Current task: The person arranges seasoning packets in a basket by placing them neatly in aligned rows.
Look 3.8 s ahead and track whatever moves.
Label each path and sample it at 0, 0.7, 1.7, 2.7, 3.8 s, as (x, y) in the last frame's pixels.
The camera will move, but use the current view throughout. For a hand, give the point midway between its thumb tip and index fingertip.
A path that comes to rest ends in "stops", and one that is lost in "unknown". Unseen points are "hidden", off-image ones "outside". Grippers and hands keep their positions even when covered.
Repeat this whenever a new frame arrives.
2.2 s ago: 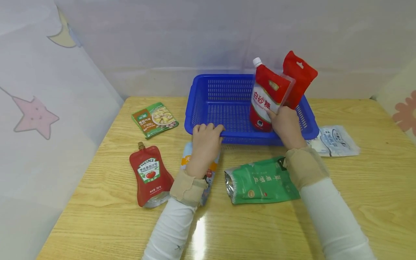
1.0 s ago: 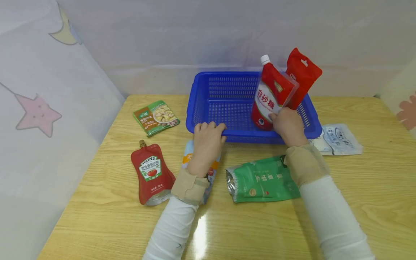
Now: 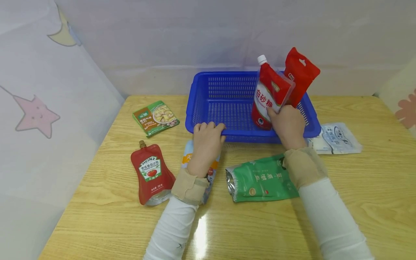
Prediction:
white and pale blue snowflake salt pouch: (335, 139) (335, 139) (335, 139) (335, 139) (324, 139)
right hand: (279, 109) (285, 105) (283, 99) (287, 95) (350, 138)

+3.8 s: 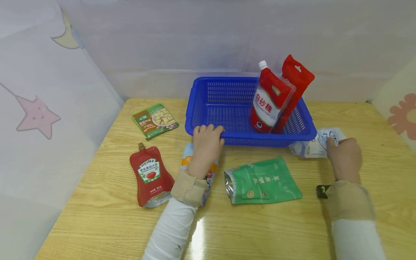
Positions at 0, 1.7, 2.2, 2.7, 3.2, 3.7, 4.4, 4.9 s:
white and pale blue snowflake salt pouch: (320, 143) hidden hidden (331, 92) (266, 111) (258, 112) (263, 111) (267, 125)

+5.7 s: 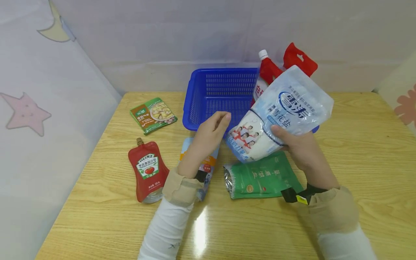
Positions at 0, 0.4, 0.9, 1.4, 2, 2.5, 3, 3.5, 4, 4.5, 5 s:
white and pale blue snowflake salt pouch: (280, 117) (301, 108) (303, 102) (282, 79) (256, 89) (252, 94) (250, 97) (252, 96) (251, 94) (250, 93) (246, 94)
left hand: (235, 115) (225, 124) (220, 129) stops
right hand: (279, 118) (300, 109) (304, 105) (283, 87) (265, 94) (262, 96) (257, 110) (260, 111) (258, 109) (258, 110) (253, 104)

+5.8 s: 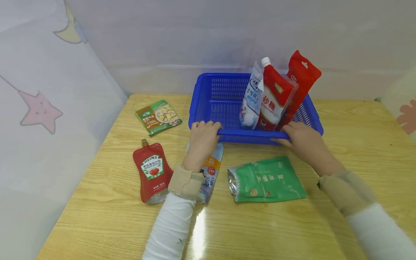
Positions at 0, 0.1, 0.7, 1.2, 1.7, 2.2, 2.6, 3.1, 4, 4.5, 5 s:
left hand: (226, 132) (226, 132) (226, 133) (226, 133) (226, 136) (216, 134) (201, 158) (198, 161) (207, 167) (208, 166) (210, 159)

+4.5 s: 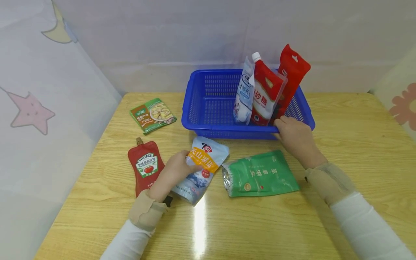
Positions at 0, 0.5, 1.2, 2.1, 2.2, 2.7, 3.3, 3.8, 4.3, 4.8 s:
light blue salt pouch with orange band: (201, 169) (203, 169) (200, 168) (221, 166) (223, 164) (232, 152) (234, 150) (239, 150) (245, 146) (242, 143)
left hand: (202, 162) (204, 156) (204, 163) (223, 167) (227, 164) (234, 148) (235, 146) (233, 144) (230, 140) (223, 135)
right hand: (280, 131) (280, 131) (280, 131) (280, 131) (280, 131) (277, 132) (259, 129) (258, 132) (265, 126) (262, 126)

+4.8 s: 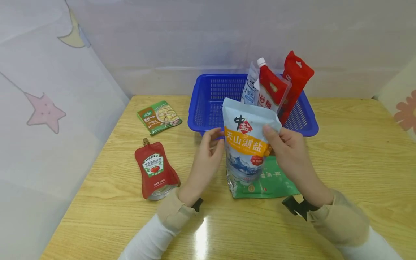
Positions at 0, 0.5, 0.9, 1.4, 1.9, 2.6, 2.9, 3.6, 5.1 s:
light blue salt pouch with orange band: (248, 143) (254, 124) (242, 131) (230, 133) (219, 126) (211, 94) (210, 85) (227, 96) (235, 99)
left hand: (228, 136) (249, 153) (237, 148) (233, 144) (233, 140) (230, 112) (226, 95) (229, 100) (236, 108)
right hand: (267, 128) (275, 116) (260, 132) (247, 144) (278, 135) (286, 138) stops

